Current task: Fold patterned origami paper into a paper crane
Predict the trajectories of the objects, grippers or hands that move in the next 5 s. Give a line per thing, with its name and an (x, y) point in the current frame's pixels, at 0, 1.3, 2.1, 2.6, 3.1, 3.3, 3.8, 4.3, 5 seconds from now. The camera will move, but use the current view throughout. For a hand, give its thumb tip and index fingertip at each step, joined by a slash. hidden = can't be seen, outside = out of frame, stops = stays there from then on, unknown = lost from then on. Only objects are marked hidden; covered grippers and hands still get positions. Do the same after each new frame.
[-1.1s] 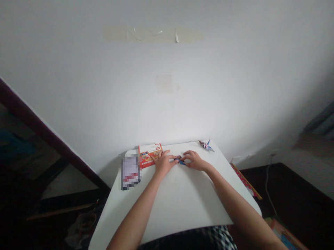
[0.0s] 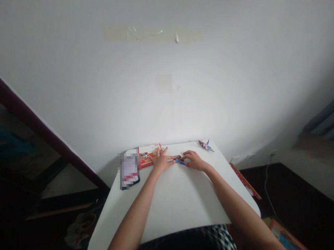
left hand: (175, 162)/(176, 158) (177, 162)/(177, 156) (177, 161)/(176, 159) (180, 166)/(176, 159) (181, 168)/(177, 159) (182, 169)/(177, 159) (179, 163)/(178, 161) (176, 162)/(176, 159) (176, 162)/(178, 158)
right hand: (186, 164)/(181, 160) (185, 164)/(180, 160) (184, 161)/(181, 161) (183, 161)/(180, 159) (184, 161)/(180, 159) (183, 161)/(180, 159) (185, 160)/(182, 157) (182, 160)/(182, 159) (181, 159)/(180, 157)

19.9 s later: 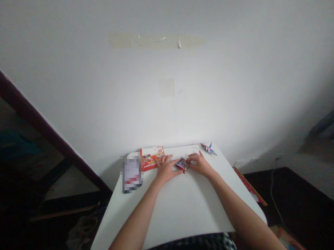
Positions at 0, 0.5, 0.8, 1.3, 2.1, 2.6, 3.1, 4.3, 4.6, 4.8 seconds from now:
left hand: (182, 171)/(180, 160) (182, 172)/(179, 160) (182, 173)/(179, 161) (181, 166)/(178, 163) (176, 163)/(177, 162) stops
right hand: (189, 165)/(186, 164) (188, 163)/(186, 162) (188, 161)/(186, 162) stops

